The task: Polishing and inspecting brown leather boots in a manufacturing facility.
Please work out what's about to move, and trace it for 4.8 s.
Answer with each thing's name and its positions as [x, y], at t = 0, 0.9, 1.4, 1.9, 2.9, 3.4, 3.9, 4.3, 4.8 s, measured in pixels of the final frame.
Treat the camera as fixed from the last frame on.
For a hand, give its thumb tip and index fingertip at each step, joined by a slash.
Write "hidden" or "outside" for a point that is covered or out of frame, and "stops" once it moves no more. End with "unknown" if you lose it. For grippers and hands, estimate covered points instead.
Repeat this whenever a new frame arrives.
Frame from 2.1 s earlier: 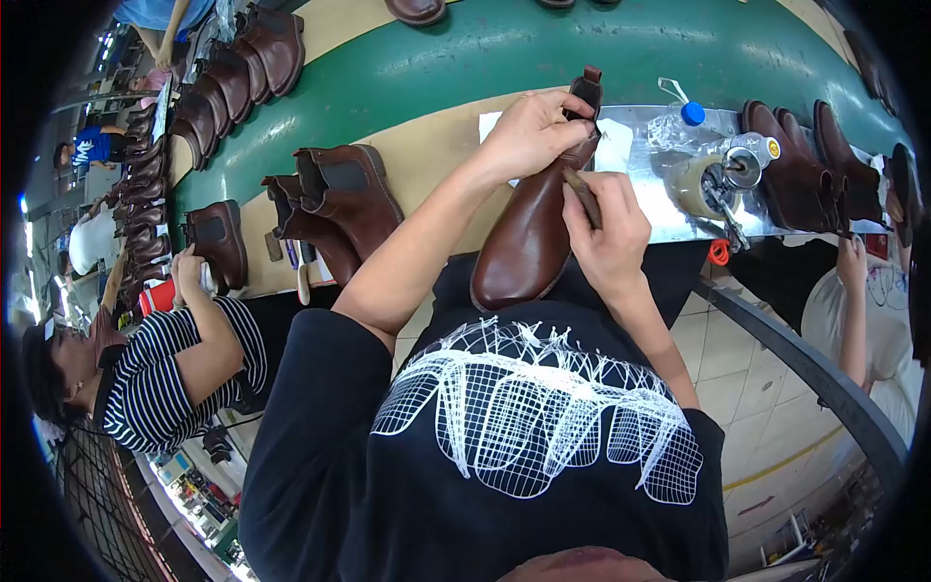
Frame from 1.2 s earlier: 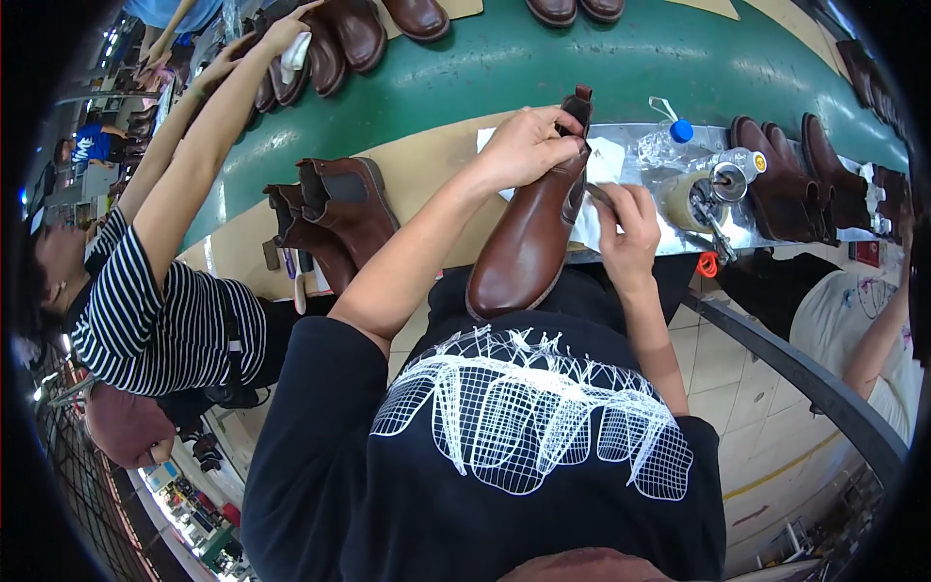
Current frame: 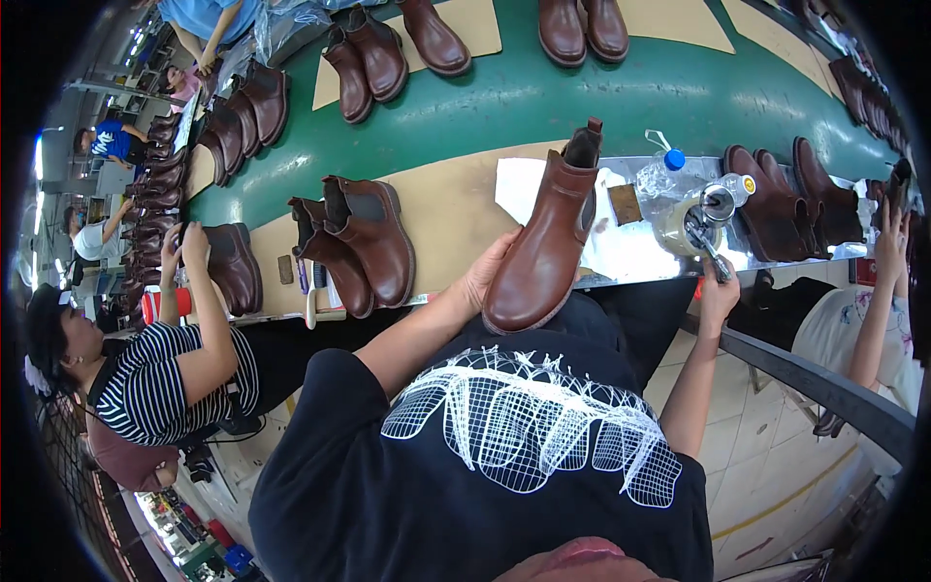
brown leather ankle boot: [547, 240] [525, 130] [516, 123] [519, 158] [518, 160] [515, 158] [511, 145] [510, 157] [516, 180]
metal spray gun with cup: [708, 228] [837, 304] [805, 262] [775, 248] [738, 240] [717, 263] [733, 221] [738, 197] [713, 215]
left hand: [519, 228]/[555, 241] [520, 188]/[486, 134] [506, 176]/[484, 123] [486, 164]/[541, 158] [492, 160]/[546, 164] [492, 155]/[545, 157] [477, 150]/[545, 147] [475, 160]/[547, 167] [497, 177]/[540, 186]
right hand: [707, 261]/[717, 255] [807, 324]/[809, 290] [783, 314]/[794, 242] [744, 328]/[736, 244] [702, 309]/[707, 254] [680, 333]/[690, 278] [711, 286]/[706, 249] [720, 284]/[715, 245] [683, 319]/[691, 267]

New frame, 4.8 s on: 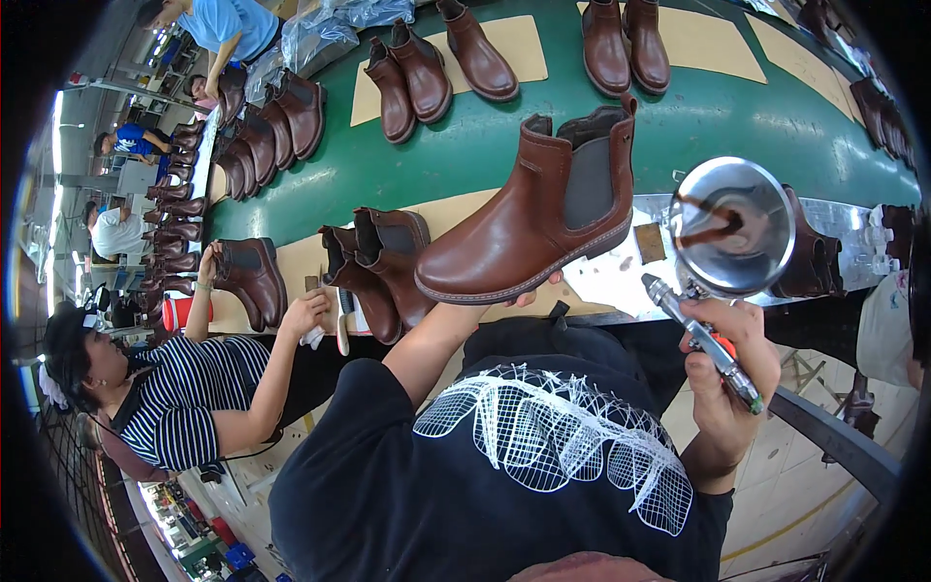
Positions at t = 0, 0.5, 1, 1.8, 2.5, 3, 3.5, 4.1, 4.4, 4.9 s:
brown leather ankle boot: [535, 215] [531, 205] [523, 164] [566, 51] stops
brown leather ankle boot: [479, 54] [479, 54] [479, 54] [479, 54] [468, 22] [457, 143] [519, 287] [498, 322] [498, 314] [504, 293]
metal spray gun with cup: [704, 298] [703, 291] [707, 278] [686, 265] [682, 275] [713, 346] [715, 414] [674, 425] [662, 418] [666, 388]
left hand: [518, 213]/[558, 222] [495, 195]/[561, 211] [491, 180]/[547, 172] [538, 103]/[547, 122] [481, 57]/[491, 59] [448, 156]/[534, 127] [471, 244]/[557, 249] [454, 253]/[548, 248] [455, 248]/[550, 245] [461, 237]/[548, 238]
right hand: [682, 362]/[694, 312] [680, 340]/[692, 306] [693, 325]/[692, 293] [681, 305]/[676, 284] [675, 318]/[670, 296] [697, 393]/[696, 359] [678, 488]/[703, 405] [626, 491]/[659, 420] [618, 476]/[650, 414] [629, 441]/[653, 395]

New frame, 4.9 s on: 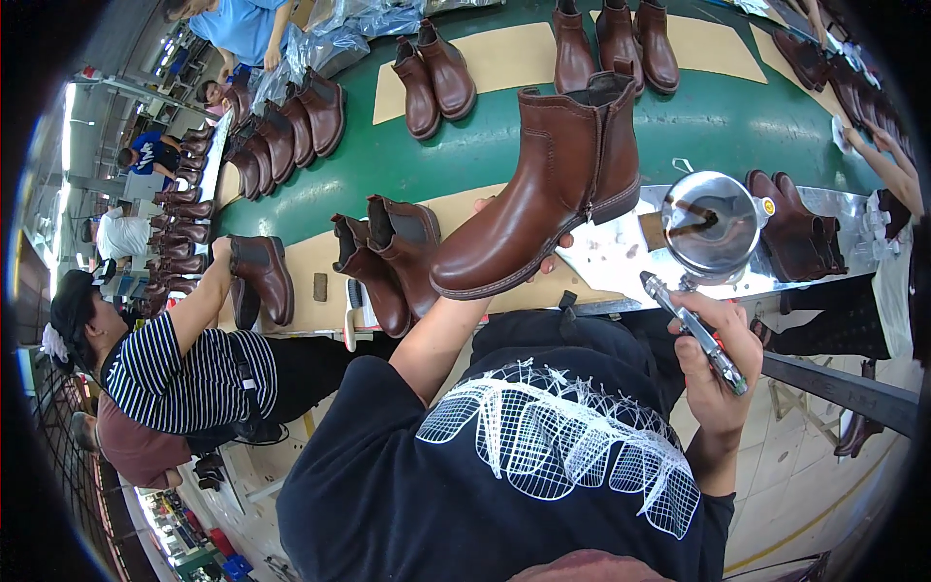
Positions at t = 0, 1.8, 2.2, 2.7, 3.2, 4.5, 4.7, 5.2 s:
brown leather ankle boot: [545, 192] [552, 202] [550, 192] [541, 161] [545, 163] [552, 184] [552, 186] [548, 192]
metal spray gun with cup: [694, 287] [731, 256] [739, 255] [740, 261] [760, 260] [741, 265] [733, 265] [737, 258]
left hand: [489, 191]/[566, 193] [493, 214]/[542, 208] [494, 220]/[539, 199] [531, 234]/[507, 171] [534, 232]/[510, 172] [522, 231]/[512, 185] [517, 229]/[515, 187] [500, 226]/[526, 203]
right hand: [670, 343]/[683, 300] [710, 318]/[718, 272] [720, 307]/[724, 270] [721, 316]/[726, 275] [737, 312]/[741, 275] [714, 325]/[724, 281] [709, 318]/[718, 281] [719, 306]/[725, 276]

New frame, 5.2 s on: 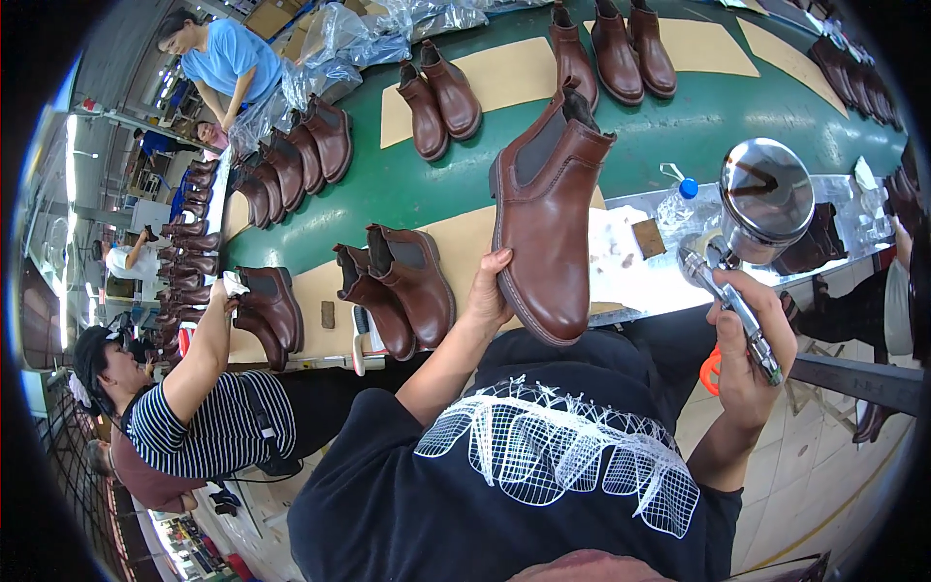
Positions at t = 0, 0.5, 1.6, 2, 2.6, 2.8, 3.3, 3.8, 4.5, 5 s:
brown leather ankle boot: [547, 215] [524, 184] [525, 190] [515, 184] [527, 186] [527, 183] [524, 151] [536, 67] [547, 76] [547, 76]
brown leather ankle boot: [451, 93] [451, 93] [451, 93] [451, 93] [451, 93] [451, 93] [451, 93] [451, 93] [457, 72] [448, 44]
metal spray gun with cup: [733, 262] [779, 259] [683, 287] [661, 294] [718, 268] [742, 250] [752, 243] [726, 212] [711, 216] [703, 227]
left hand: [507, 251]/[533, 227] [547, 277]/[506, 222] [554, 277]/[519, 234] [553, 277]/[511, 228] [547, 283]/[499, 219] [544, 278]/[495, 216] [499, 179]/[530, 169] [544, 109]/[545, 115] [465, 105]/[480, 125] [478, 101]/[491, 95]
right hand: [718, 312]/[723, 281] [764, 329]/[761, 265] [654, 363]/[673, 303] [638, 365]/[653, 314] [697, 323]/[706, 287] [720, 301]/[725, 270] [745, 282]/[737, 260] [725, 241]/[718, 225] [709, 250]/[702, 234] [705, 276]/[694, 245]

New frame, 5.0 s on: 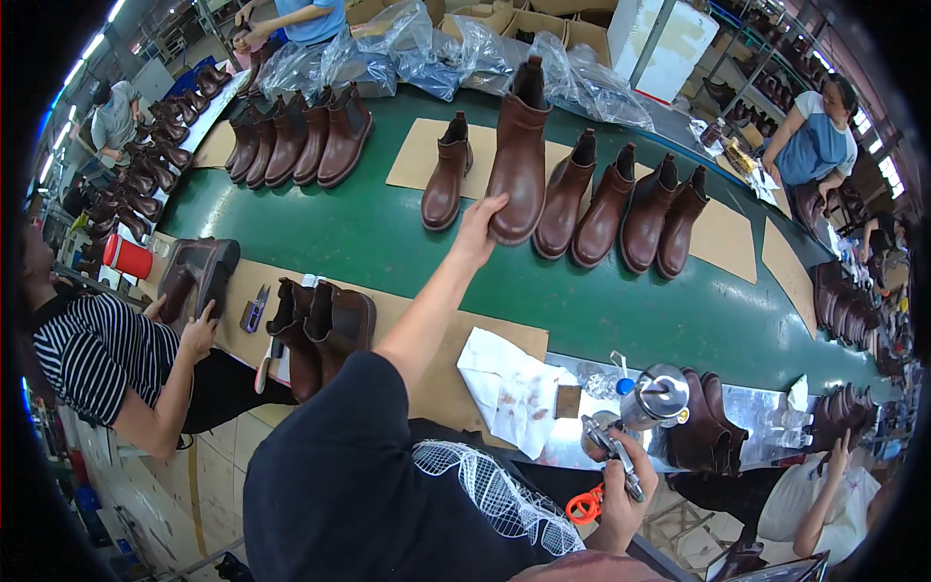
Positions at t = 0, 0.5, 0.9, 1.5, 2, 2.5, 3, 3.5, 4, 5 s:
brown leather ankle boot: [518, 160] [420, 506] [485, 529] [456, 534] [457, 534] [450, 553] [471, 527] [466, 509] [459, 503] [484, 461]
metal spray gun with cup: [630, 426] [636, 506] [618, 549] [595, 535] [563, 530] [568, 523] [591, 512] [600, 503] [625, 478] [618, 512]
left hand: [495, 195]/[509, 190] [427, 313]/[508, 322] [446, 354]/[517, 384] [439, 375]/[496, 406] [440, 372]/[497, 391] [431, 371]/[483, 391] [430, 367]/[481, 393] [436, 368]/[483, 396] [430, 368]/[478, 386] [454, 421]/[457, 366]
right hand: [612, 465]/[615, 436] [601, 541]/[614, 504] outside/[600, 536] [546, 575]/[577, 530] [520, 569]/[548, 533] [531, 554]/[552, 530] [557, 538]/[574, 517] [565, 529]/[583, 505] [599, 497]/[608, 475] [583, 533]/[601, 508]

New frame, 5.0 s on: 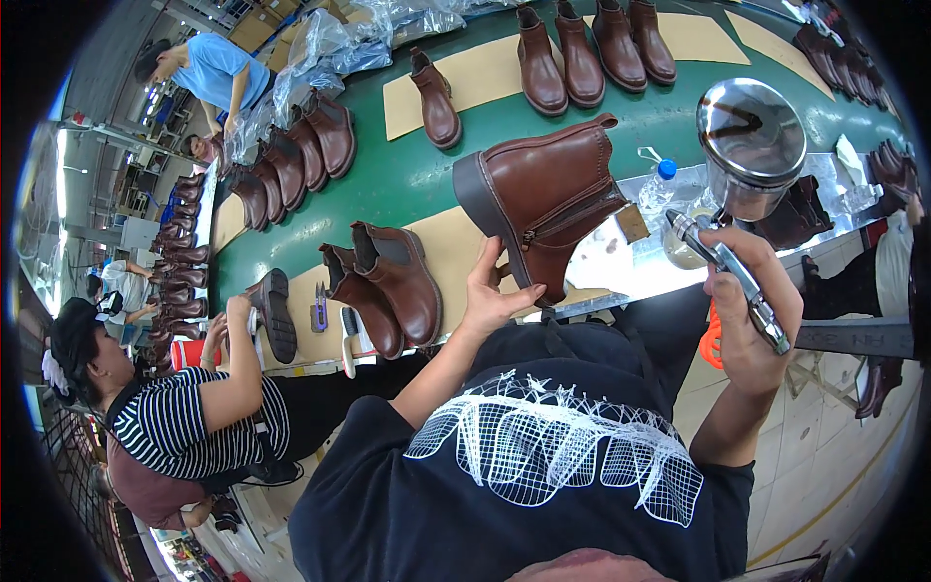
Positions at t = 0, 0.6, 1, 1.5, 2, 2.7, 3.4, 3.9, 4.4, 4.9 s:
brown leather ankle boot: [541, 201] [541, 186] [536, 178] [533, 179] [527, 191] [529, 201] [520, 184] [511, 173] [503, 86] [516, 87]
metal spray gun with cup: [729, 226] [687, 243] [641, 252] [662, 230] [707, 222] [708, 220] [688, 245] [700, 219] [702, 196] [679, 185]
left hand: [543, 290]/[517, 231] [549, 269]/[515, 214] [552, 261]/[511, 204] [546, 261]/[499, 201] [535, 268]/[496, 207] [509, 253]/[516, 207] [502, 240]/[509, 198] [472, 195]/[532, 181] [477, 114]/[503, 112] [515, 112]/[514, 125]
right hand: [710, 270]/[712, 239] [669, 298]/[676, 269] [627, 314]/[636, 274] [643, 289]/[654, 255] [696, 265]/[694, 238] [697, 268]/[695, 242] [670, 305]/[675, 267] [693, 261]/[689, 237] [703, 233]/[692, 215] [681, 227]/[671, 204]

